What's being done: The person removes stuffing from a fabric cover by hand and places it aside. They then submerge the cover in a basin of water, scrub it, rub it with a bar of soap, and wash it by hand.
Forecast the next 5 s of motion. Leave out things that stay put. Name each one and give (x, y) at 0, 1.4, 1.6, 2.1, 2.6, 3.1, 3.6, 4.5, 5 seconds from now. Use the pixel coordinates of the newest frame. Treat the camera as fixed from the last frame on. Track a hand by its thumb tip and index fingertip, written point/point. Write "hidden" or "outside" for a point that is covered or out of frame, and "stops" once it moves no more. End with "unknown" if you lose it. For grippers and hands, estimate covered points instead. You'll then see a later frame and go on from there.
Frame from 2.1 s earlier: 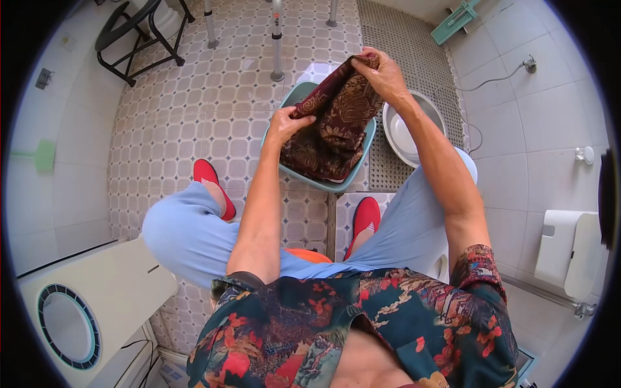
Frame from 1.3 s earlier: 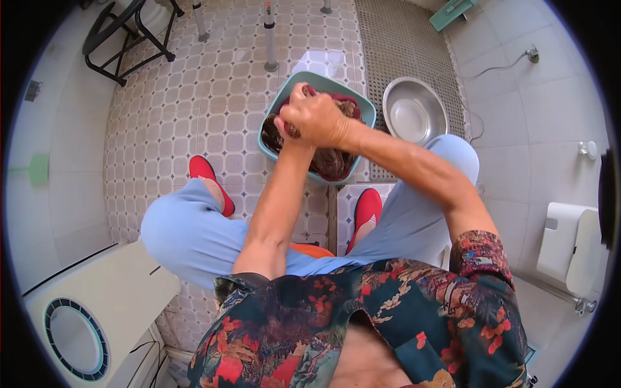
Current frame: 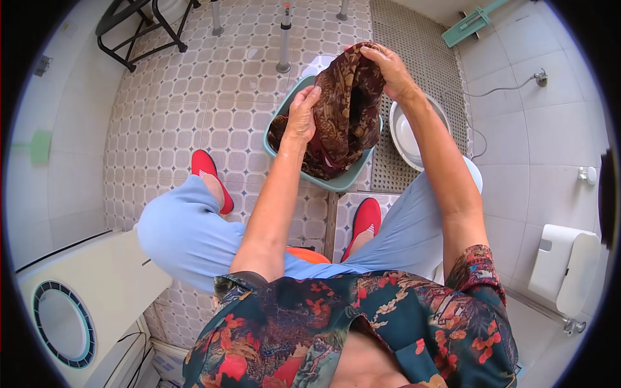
brown and maroon floral fabric cover: (340, 114) (332, 133) (340, 115) (369, 93) (330, 110) (320, 112) (309, 141) (335, 126) (330, 112)
left hand: (319, 89)/(319, 84) (330, 64)/(327, 65) (339, 69)/(316, 56) (345, 94)/(346, 90) (293, 51)/(304, 46) (253, 71)/(274, 66) (265, 89)/(283, 83) (323, 72)/(324, 70) (322, 89)/(308, 65)
right hand: (363, 50)/(355, 48) (324, 104)/(326, 100) (336, 57)/(335, 57) outside (352, 132)/(348, 73) (354, 86)/(350, 71) (289, 127)/(290, 113) (339, 80)/(336, 75) (342, 44)/(334, 43)

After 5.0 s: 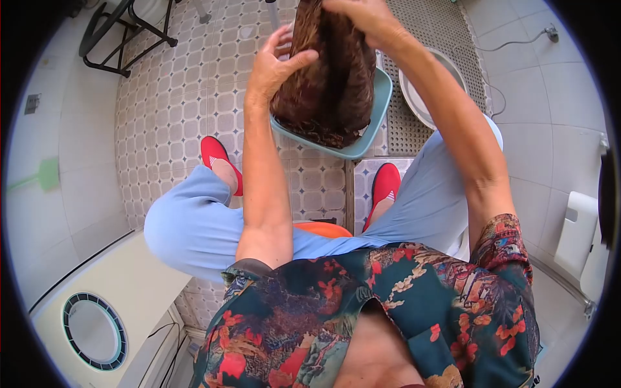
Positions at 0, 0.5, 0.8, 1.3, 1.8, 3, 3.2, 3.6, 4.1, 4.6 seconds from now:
brown and maroon floral fabric cover: (326, 78) (341, 66) (333, 75) (335, 88) (348, 63) (336, 103) (340, 93) (350, 84) (369, 50) (321, 56)
left hand: (313, 54)/(295, 33) (302, 50)/(293, 37) (285, 52)/(283, 55) (323, 46)/(319, 40) (320, 69)/(314, 58) (304, 41)/(308, 47) (298, 11)/(308, 19) (346, 24)/outside (390, 90)/(314, 57) (271, 30)/(270, 23)

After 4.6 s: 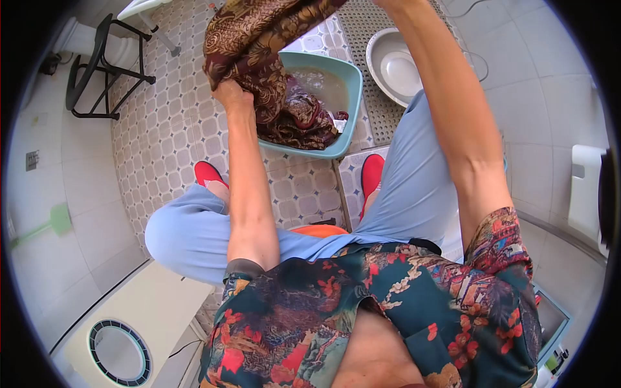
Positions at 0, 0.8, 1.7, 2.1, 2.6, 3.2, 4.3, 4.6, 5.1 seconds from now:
brown and maroon floral fabric cover: (267, 70) (262, 81) (263, 65) (277, 80) (287, 84) (274, 78) (328, 111) (281, 86) (290, 86)
left hand: (221, 58)/(220, 50) (218, 55)/(232, 37) (278, 86)/(216, 35) (283, 103)/(238, 38) (311, 76)/(297, 53) (261, 87)/(279, 73) (334, 92)/(297, 66) (263, 96)/(281, 77) (268, 92)/(284, 76)
right hand: outside (260, 86)/(253, 32) (267, 12)/(257, 18) (275, 10)/(261, 21) (268, 26)/(265, 36) outside/(274, 13) (293, 46)/(311, 40) (290, 6)/(287, 6) (262, 15)/(265, 21)

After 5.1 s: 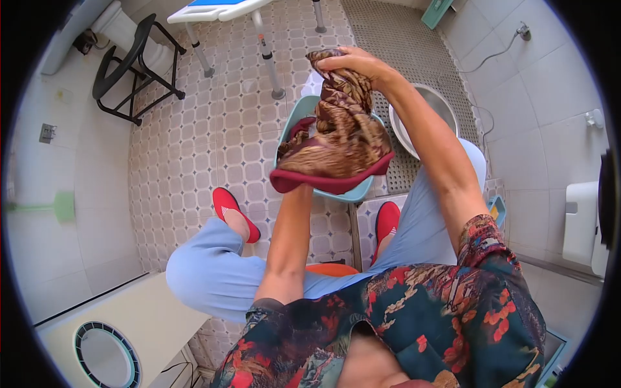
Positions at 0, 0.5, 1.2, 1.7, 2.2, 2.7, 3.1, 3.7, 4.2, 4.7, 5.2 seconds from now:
brown and maroon floral fabric cover: (335, 131) (343, 149) (329, 152) (326, 162) (334, 141) (330, 150) (327, 139) (326, 136) (340, 146) (344, 154) (327, 129)
left hand: (314, 133)/(328, 121) (353, 133)/(336, 123) (325, 144)/(330, 117) (327, 139)/(327, 129) (321, 156)/(302, 146) (284, 156)/(302, 143) (293, 139)/(312, 125) (299, 118)/(308, 110) (335, 127)/(335, 120) (363, 167)/(373, 147) (302, 105)/(309, 103)
right hand: (323, 60)/(319, 66) (307, 91)/(315, 71) (351, 133)/(348, 119) (348, 137)/(347, 123) (346, 117)/(345, 103) (336, 199)/(335, 192) (352, 151)/(351, 133) (359, 130)/(350, 134) (339, 127)/(325, 138) (323, 123)/(312, 138) (353, 120)/(333, 125)

